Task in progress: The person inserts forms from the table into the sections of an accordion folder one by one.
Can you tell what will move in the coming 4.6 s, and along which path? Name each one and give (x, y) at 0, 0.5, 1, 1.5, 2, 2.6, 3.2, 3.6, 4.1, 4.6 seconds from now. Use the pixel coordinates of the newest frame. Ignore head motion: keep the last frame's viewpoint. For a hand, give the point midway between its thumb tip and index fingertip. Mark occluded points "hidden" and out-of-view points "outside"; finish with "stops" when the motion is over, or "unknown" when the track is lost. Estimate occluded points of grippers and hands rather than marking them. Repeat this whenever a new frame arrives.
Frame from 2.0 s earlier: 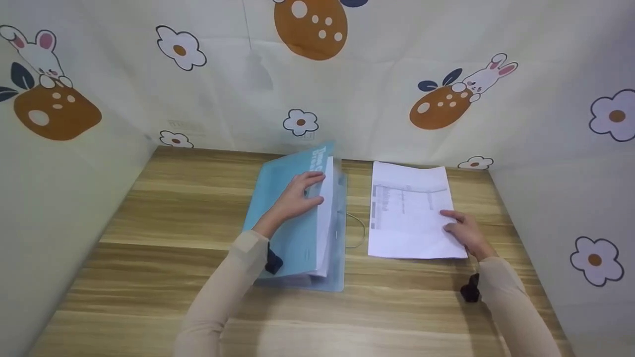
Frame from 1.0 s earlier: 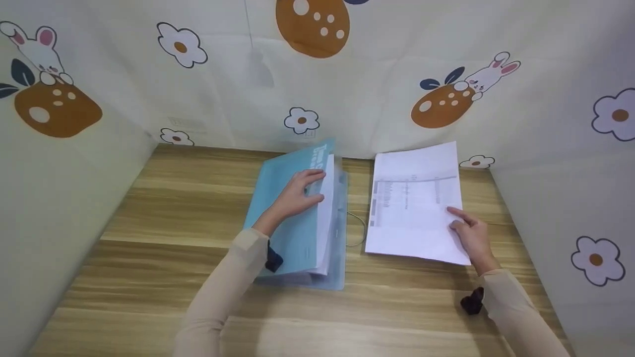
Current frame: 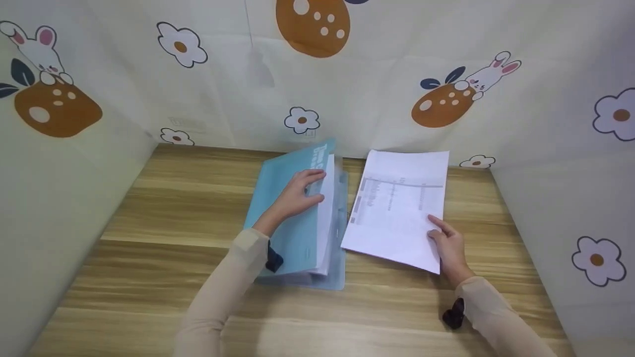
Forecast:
white printed form: (399, 207) (396, 208) (393, 210) (385, 217) (379, 219) (376, 221) (374, 225) (373, 227) (370, 229) (365, 227)
right hand: (426, 228) (424, 231) (421, 233) (412, 238) (408, 241) (406, 242) (406, 245) (407, 247) (402, 247) (397, 243)

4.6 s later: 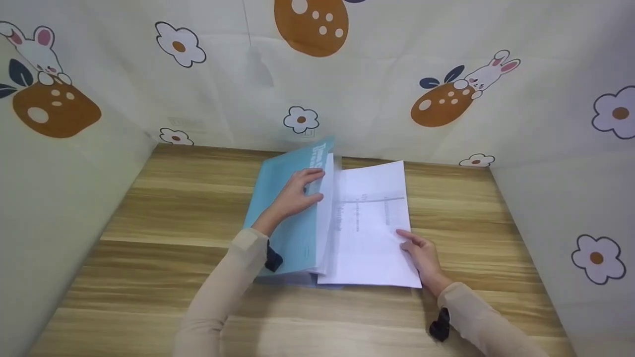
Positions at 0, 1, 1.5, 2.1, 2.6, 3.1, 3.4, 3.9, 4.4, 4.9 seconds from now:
white printed form: (365, 226) (357, 220) (355, 222) (352, 222) (349, 224) (347, 226) stops
right hand: (397, 242) (385, 234) (383, 236) (370, 236) (361, 237) (354, 238) (350, 237) (357, 233) (357, 242) (351, 241)

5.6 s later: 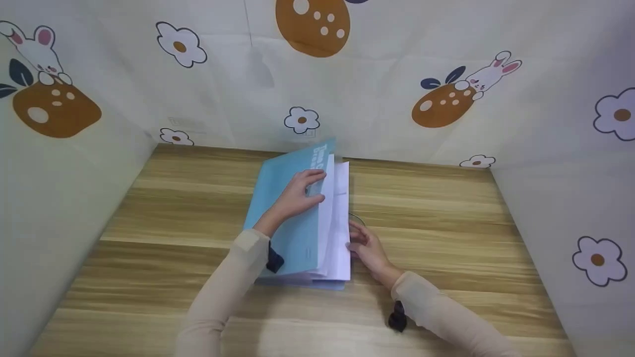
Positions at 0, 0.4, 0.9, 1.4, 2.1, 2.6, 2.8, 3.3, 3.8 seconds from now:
left hand: (321, 188) (322, 187) (322, 187) (322, 187) (322, 188) (322, 187) (323, 188) (329, 195) (334, 204)
right hand: (344, 236) (341, 235) (338, 234) (333, 235) (330, 236) (332, 234) (339, 230) (366, 220) (392, 216)

